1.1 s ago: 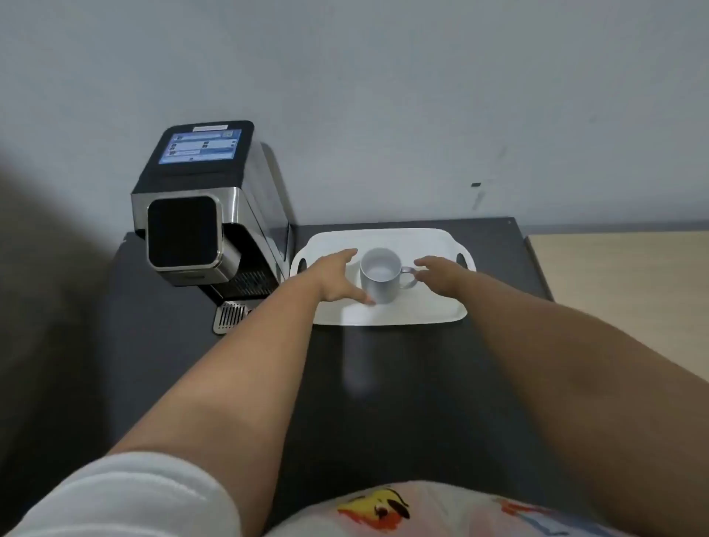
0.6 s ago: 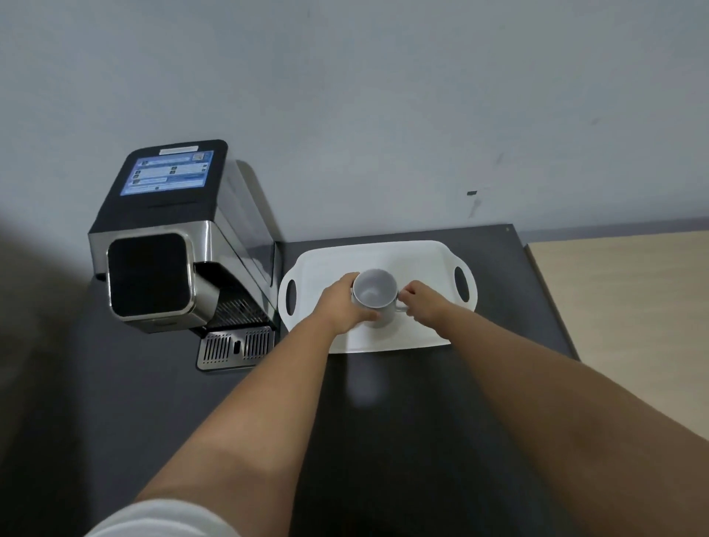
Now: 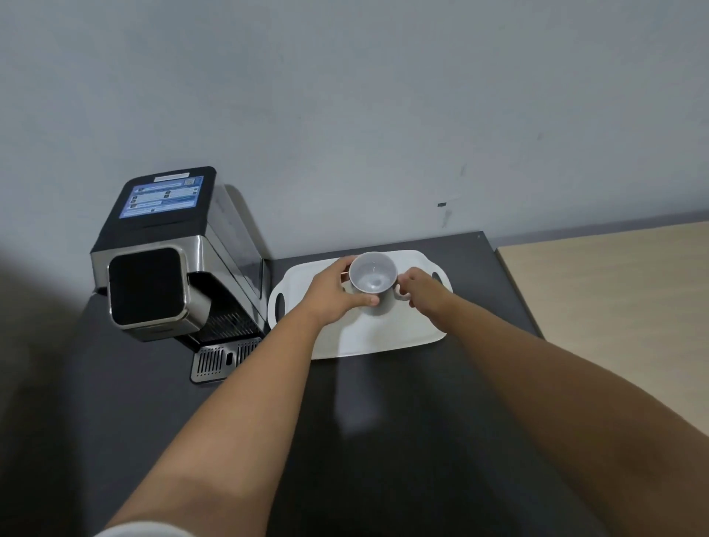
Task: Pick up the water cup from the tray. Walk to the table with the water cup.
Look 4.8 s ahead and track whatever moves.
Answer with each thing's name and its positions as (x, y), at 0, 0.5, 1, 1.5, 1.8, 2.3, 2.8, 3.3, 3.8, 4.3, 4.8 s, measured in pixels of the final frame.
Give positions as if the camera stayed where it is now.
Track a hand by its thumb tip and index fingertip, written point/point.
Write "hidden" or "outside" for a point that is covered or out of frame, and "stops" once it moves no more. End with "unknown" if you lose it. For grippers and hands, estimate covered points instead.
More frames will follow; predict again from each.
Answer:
silver mug: (373, 279) (446, 291) outside hidden hidden hidden hidden hidden hidden hidden hidden
left hand: (378, 303)/(365, 263) (442, 303)/(429, 241) outside unknown
right hand: (403, 282)/(401, 290) (485, 275)/(473, 297) outside unknown

